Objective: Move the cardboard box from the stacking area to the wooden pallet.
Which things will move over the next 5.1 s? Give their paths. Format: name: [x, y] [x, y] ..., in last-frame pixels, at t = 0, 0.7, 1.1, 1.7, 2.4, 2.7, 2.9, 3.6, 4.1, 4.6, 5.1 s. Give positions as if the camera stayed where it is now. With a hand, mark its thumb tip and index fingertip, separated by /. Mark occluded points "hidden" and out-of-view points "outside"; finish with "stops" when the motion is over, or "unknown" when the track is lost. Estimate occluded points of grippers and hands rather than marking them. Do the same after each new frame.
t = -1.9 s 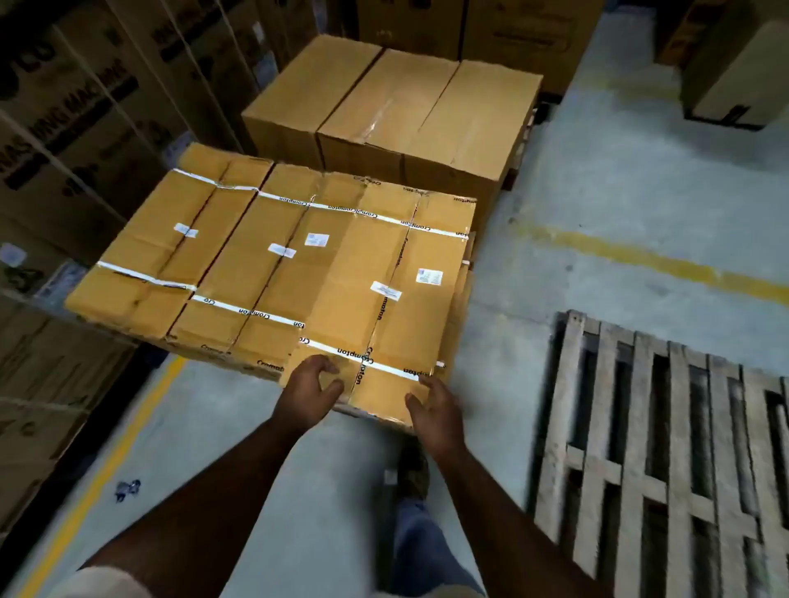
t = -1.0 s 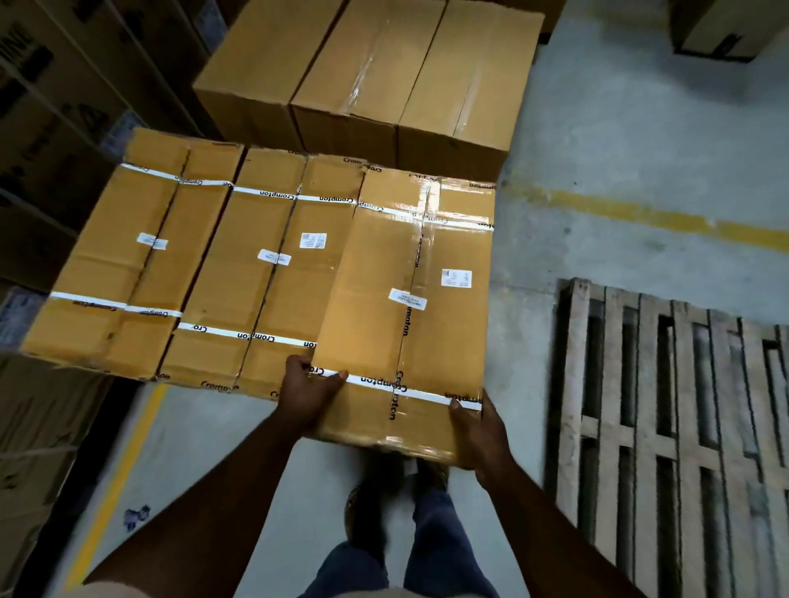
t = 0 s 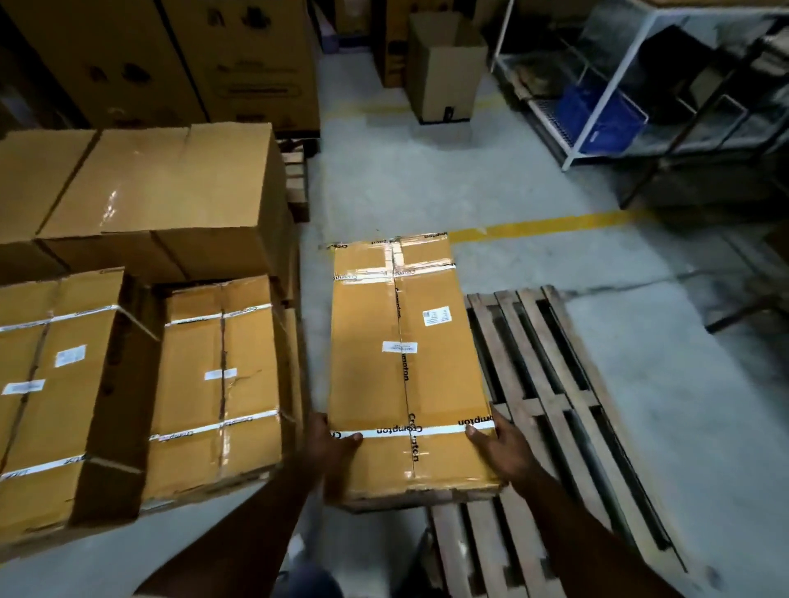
strapped Crompton cardboard box with two labels: [402, 364] [446, 335] [448, 337] [447, 342] [435, 339] [435, 336] [432, 341] stops
strapped Crompton cardboard box with two labels: [55, 401] [55, 401] [55, 401] [55, 401] [55, 401] [55, 401] [55, 401] [55, 401] [69, 389] [105, 382] [109, 429]
left hand: [363, 440]/[338, 420] [427, 373]/[414, 355] [428, 377]/[415, 361] [416, 395]/[409, 376] [423, 390]/[405, 373] [419, 385]/[394, 377] [399, 387]/[385, 376] [190, 483]/[195, 465] outside outside outside
right hand: [466, 432]/[470, 415] [490, 376]/[489, 363] [483, 375]/[495, 359] [483, 383]/[491, 365] [472, 388]/[488, 372] [476, 375]/[491, 364] [469, 369]/[472, 365] [238, 462]/[232, 457] outside/[61, 459] [42, 476]/[90, 452] [67, 528]/[119, 496]

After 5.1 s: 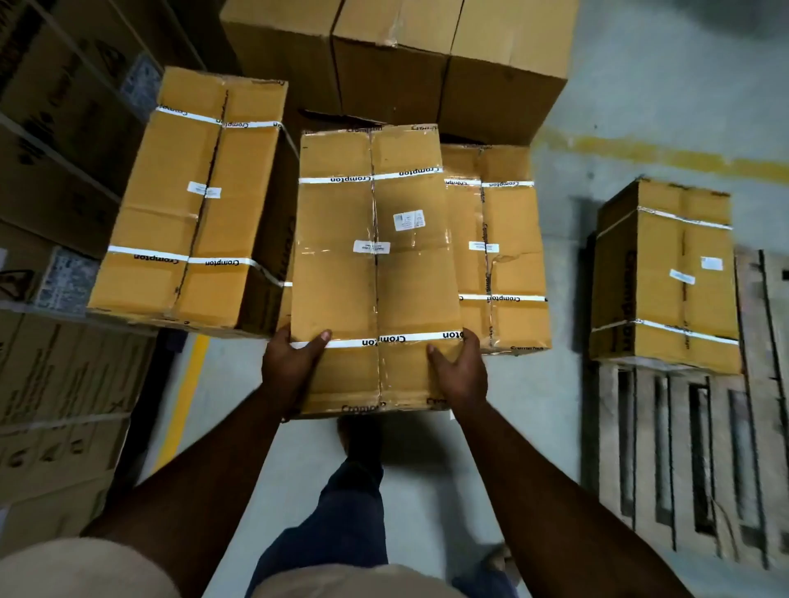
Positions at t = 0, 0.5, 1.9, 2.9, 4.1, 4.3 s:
strapped Crompton cardboard box with two labels: [375, 263] [480, 278] [781, 325] [731, 288] [762, 291] [762, 291]
left hand: [330, 333]/[309, 327] [532, 483]/[478, 454] outside [743, 385]/[736, 336] outside [748, 405]/[740, 398]
right hand: [431, 346]/[460, 333] [659, 501]/[680, 469] outside outside outside outside

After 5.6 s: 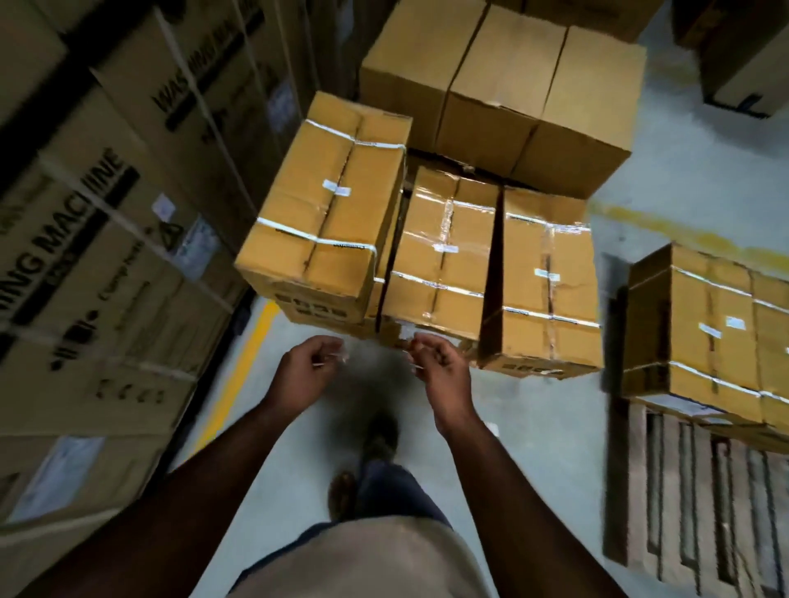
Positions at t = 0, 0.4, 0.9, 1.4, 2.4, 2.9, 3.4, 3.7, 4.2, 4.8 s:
strapped Crompton cardboard box with one label: [330, 200] [325, 163] [330, 173] [325, 192] outside outside outside outside outside outside
left hand: [344, 363]/[342, 349] [297, 241]/[264, 229] [287, 248]/[266, 241] [284, 278]/[272, 262] outside outside outside outside outside outside
right hand: [420, 348]/[415, 337] [357, 254]/[368, 254] [347, 253]/[368, 254] [373, 261]/[382, 256] outside outside outside outside outside outside

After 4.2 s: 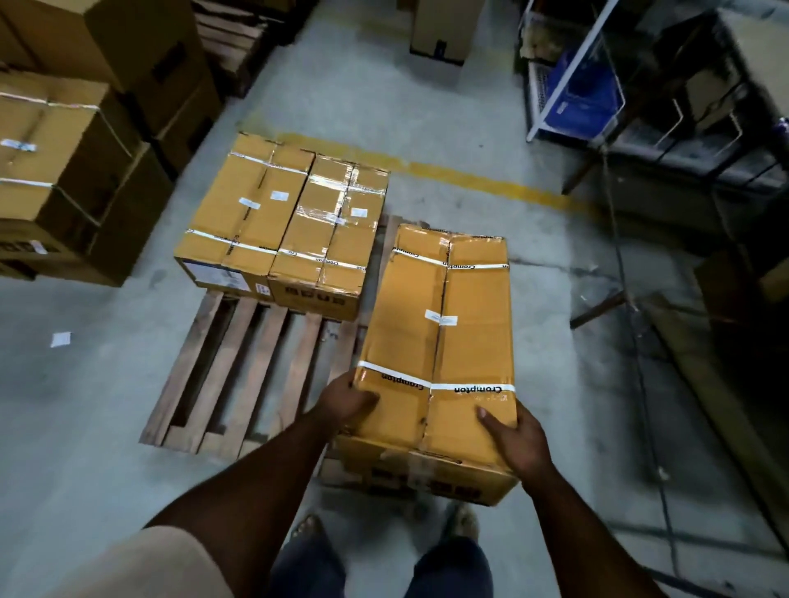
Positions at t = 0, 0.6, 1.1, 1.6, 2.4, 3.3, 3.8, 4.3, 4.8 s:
strapped Crompton cardboard box with one label: [438, 348] [428, 251] [415, 241] [414, 243] stops
left hand: [381, 395]/[373, 377] [404, 280]/[392, 268] [400, 296]/[367, 267] [372, 305]/[361, 270] [400, 286]/[394, 275] outside outside outside outside
right hand: [479, 405]/[494, 398] [457, 289]/[461, 285] [441, 288]/[446, 283] [442, 290]/[442, 284] [437, 275]/[438, 269] outside outside outside outside

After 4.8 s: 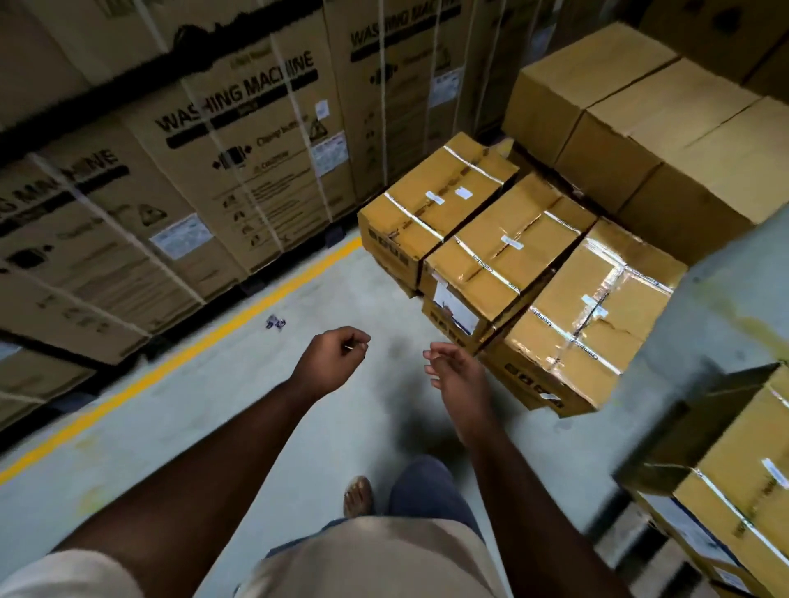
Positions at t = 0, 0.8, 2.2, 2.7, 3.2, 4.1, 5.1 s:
strapped Crompton cardboard box with barcode tape: [434, 207] [434, 207] [406, 176] [415, 227] [456, 394] outside outside
left hand: [362, 350]/[368, 346] [399, 196]/[403, 191] [355, 170]/[355, 172] [334, 228]/[339, 224] [349, 372]/[365, 353] outside outside
right hand: [434, 358]/[430, 349] [432, 213]/[435, 212] [403, 190]/[426, 194] [392, 281]/[429, 276] [386, 498]/[427, 497] outside outside

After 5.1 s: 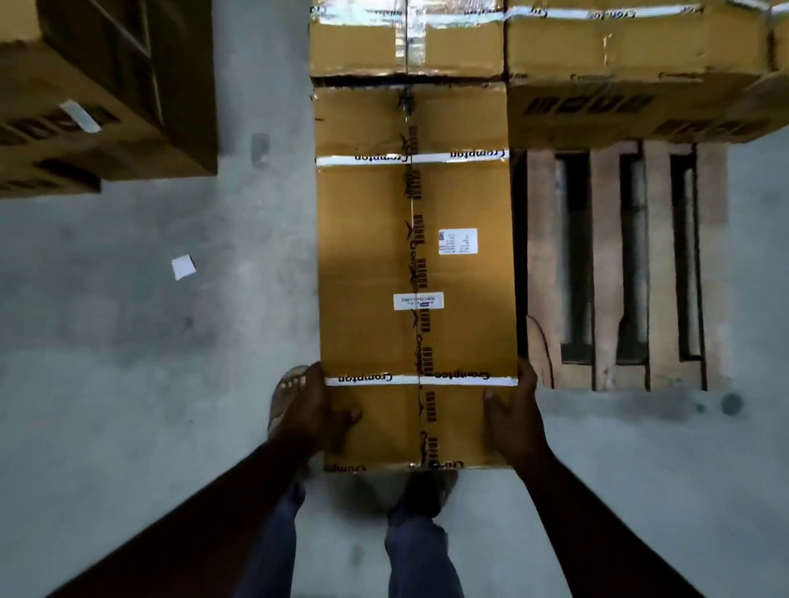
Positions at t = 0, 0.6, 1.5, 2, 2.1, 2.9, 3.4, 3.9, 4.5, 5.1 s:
strapped Crompton cardboard box with barcode tape: [417, 281] [411, 272] [432, 247] stops
strapped Crompton cardboard box with torn top: [74, 68] [74, 68] [74, 68] [74, 68] [74, 68] [74, 68] outside outside outside [558, 354]
left hand: [368, 412]/[338, 366] [362, 401]/[327, 348] [332, 381]/[298, 350] outside outside outside outside outside unknown
right hand: [489, 388]/[514, 357] [480, 379]/[505, 354] [464, 397]/[500, 348] unknown

